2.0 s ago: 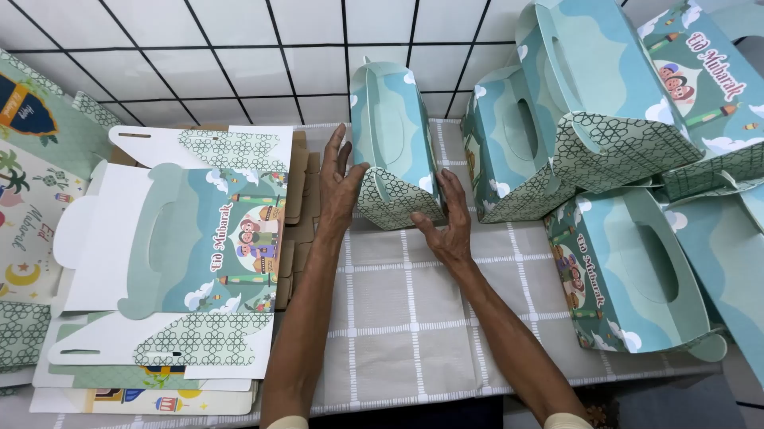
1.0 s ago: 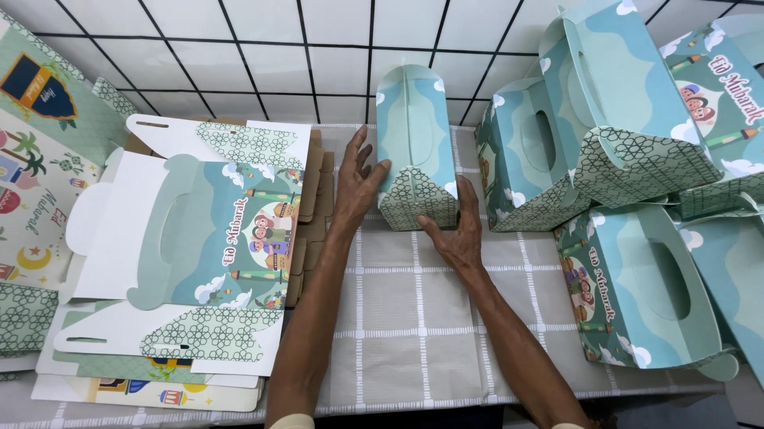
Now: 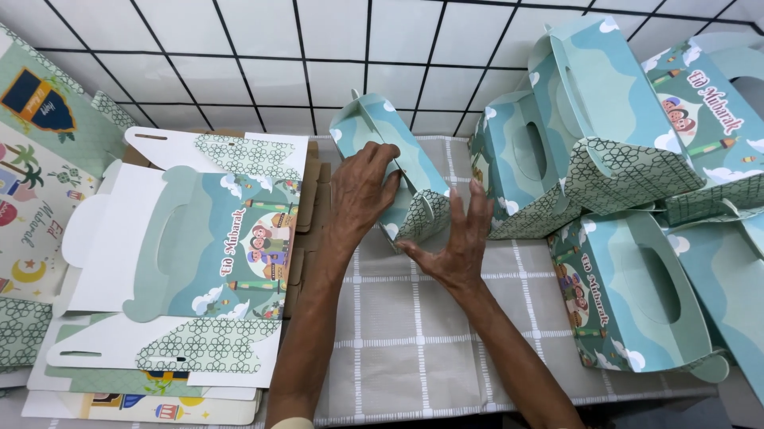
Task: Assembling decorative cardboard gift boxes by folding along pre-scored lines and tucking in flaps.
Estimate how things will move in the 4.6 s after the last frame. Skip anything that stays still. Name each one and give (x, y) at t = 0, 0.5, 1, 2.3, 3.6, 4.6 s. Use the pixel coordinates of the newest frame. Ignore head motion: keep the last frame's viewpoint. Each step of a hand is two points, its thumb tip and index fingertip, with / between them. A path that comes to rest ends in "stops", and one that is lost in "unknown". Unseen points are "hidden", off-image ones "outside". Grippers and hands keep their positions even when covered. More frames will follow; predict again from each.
teal gable gift box: (392, 167) (378, 162) (395, 170) (699, 98) stops
teal Eid Mubarak gift box with white interior: (197, 248) (197, 248) (197, 248) (197, 248) (197, 248) (371, 217)
left hand: (395, 171)/(396, 155) (391, 172)/(392, 159) (363, 142)/(351, 128) (578, 64)/(552, 0) (334, 160)/(333, 150) (312, 171)/(309, 158)
right hand: (396, 245)/(453, 188) (395, 195)/(402, 157) (467, 192)/(447, 171) (460, 254)/(457, 223) (318, 227)/(317, 226) (439, 180)/(447, 165)

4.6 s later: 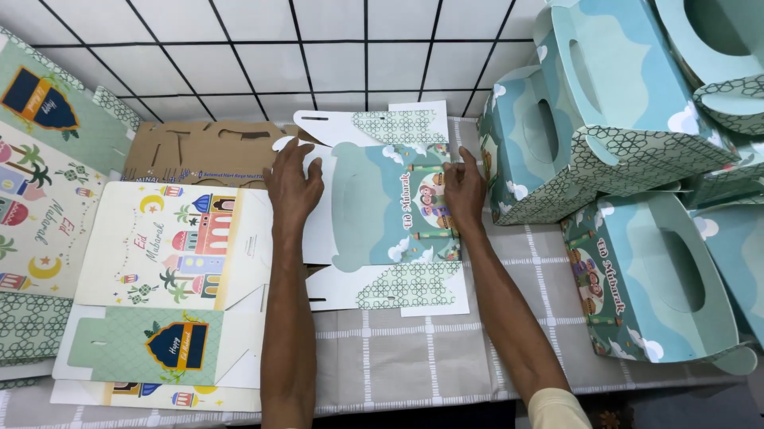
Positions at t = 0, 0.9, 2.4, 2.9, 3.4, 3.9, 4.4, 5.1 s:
teal Eid Mubarak gift box with white interior: (376, 206) (379, 215) (386, 213) (397, 224) (402, 219) (407, 193) (394, 169) (398, 171)
left hand: (315, 161)/(311, 146) (336, 202)/(327, 177) (343, 141)/(354, 130) (427, 177)/(418, 135) (323, 170)/(291, 139) (305, 150)/(299, 119) (239, 141)/(244, 121) (287, 180)/(284, 136)
right hand: (447, 165)/(455, 149) (431, 177)/(436, 171) (432, 171)/(435, 166) (460, 172)/(456, 123) (476, 208)/(452, 184) (531, 210)/(508, 187) (509, 167)/(498, 142) (515, 163)/(507, 138)

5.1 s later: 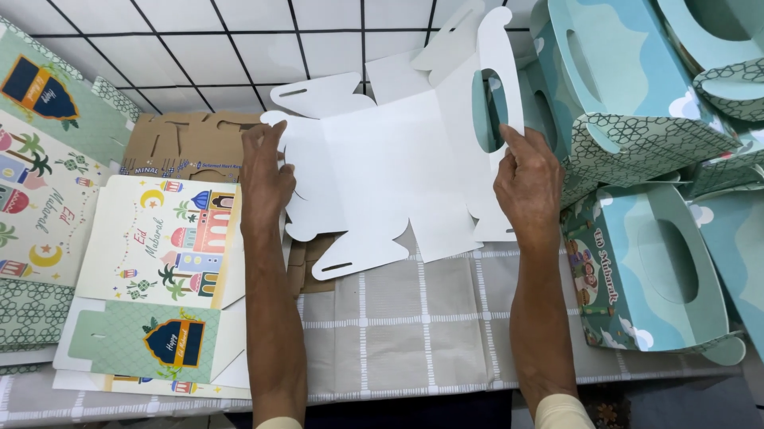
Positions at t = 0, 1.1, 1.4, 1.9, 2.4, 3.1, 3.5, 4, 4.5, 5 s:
teal Eid Mubarak gift box with white interior: (394, 161) (397, 165) (397, 165) (398, 164) (401, 168) (400, 157) (399, 154) (400, 153) (409, 148) (409, 141)
left hand: (284, 170)/(281, 126) (383, 210)/(396, 187) (362, 231)/(388, 192) (360, 224)/(379, 185) (429, 291)/(436, 224) (380, 221)/(392, 202) (385, 210)/(383, 179) (386, 204)/(380, 175) (394, 239)/(392, 236) (390, 220)/(377, 214)
right hand: (512, 153)/(504, 127) (409, 180)/(407, 158) (410, 177)/(407, 161) (415, 171)/(410, 159) (433, 155)/(420, 151) (437, 154)/(422, 158) (413, 193)/(423, 160) (351, 260)/(353, 232) (390, 202)/(388, 206) (402, 188)/(410, 168)

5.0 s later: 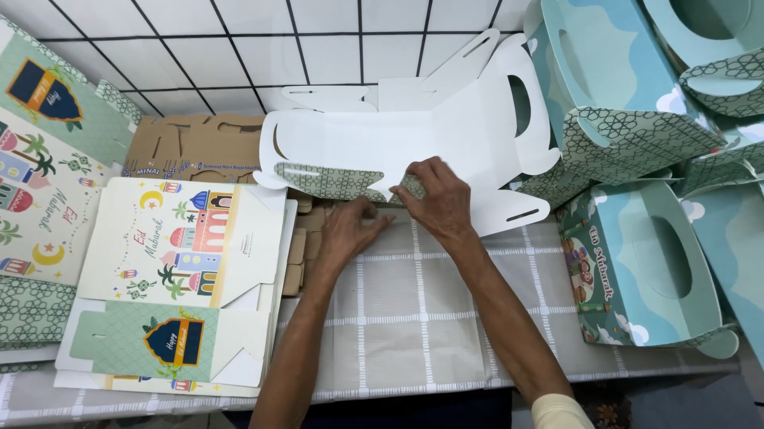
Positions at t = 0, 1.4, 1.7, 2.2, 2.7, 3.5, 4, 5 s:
left hand: (387, 221)/(375, 215) (382, 210)/(326, 179) (373, 207)/(319, 184) (375, 203)/(356, 181) (368, 202)/(326, 182) (368, 198)/(320, 181) (368, 196)/(322, 178) (370, 205)/(356, 181)
right hand: (400, 189)/(408, 169) (395, 195)/(407, 165) (394, 211)/(402, 172) (396, 207)/(400, 174) (394, 209)/(399, 174) (394, 211)/(398, 176) (394, 210)/(396, 178) (396, 203)/(401, 179)

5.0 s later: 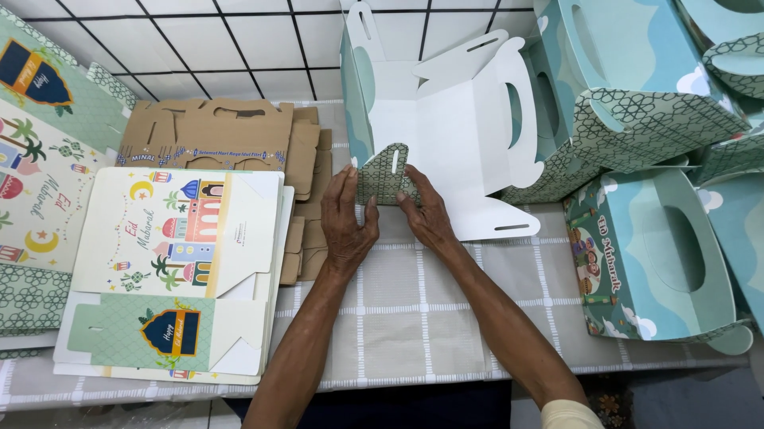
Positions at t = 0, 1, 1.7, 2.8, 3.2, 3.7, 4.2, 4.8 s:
teal Eid Mubarak gift box with white interior: (412, 133) (404, 135) (403, 138) (403, 125) (395, 119) (400, 119) stops
right hand: (399, 193)/(403, 168) (401, 202)/(404, 154) (425, 208)/(413, 181) (420, 176)/(432, 170) (398, 176)/(405, 174) (435, 182)/(510, 157) (420, 191)/(429, 169) (422, 171)/(452, 143)

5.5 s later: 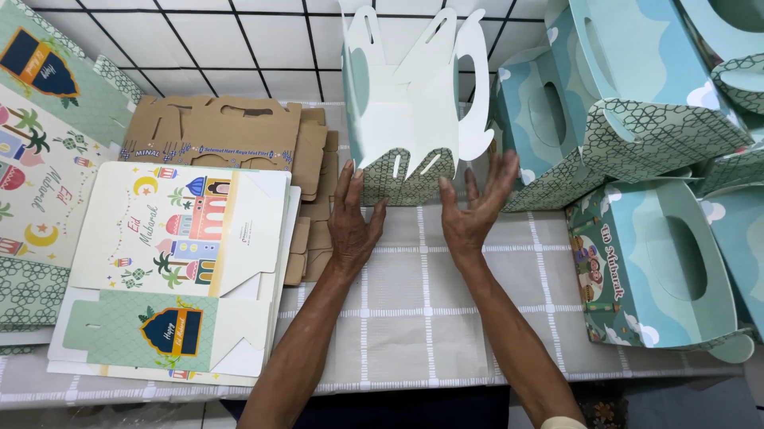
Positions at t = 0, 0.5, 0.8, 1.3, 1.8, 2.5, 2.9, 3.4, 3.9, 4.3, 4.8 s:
teal Eid Mubarak gift box with white interior: (401, 119) (395, 116) (389, 116) (393, 117) (393, 118) (392, 117) (392, 116) (394, 117) (412, 120) (422, 121) (384, 130)
left hand: (384, 197)/(359, 170) (384, 196)/(360, 168) (385, 196)/(351, 163) (384, 197)/(354, 165) (383, 198)/(354, 167) (383, 197)/(353, 165) (383, 197)/(352, 164) (386, 198)/(356, 165) (390, 206)/(389, 180) (377, 199)/(377, 175) (296, 172)/(330, 161)
right hand: (436, 176)/(499, 159) (416, 191)/(433, 167) (418, 192)/(440, 163) (403, 201)/(430, 167) (404, 199)/(431, 167) (409, 199)/(430, 169) (408, 201)/(427, 170) (410, 197)/(432, 165) (399, 203)/(443, 188) (408, 195)/(461, 183) (422, 212)/(450, 176)

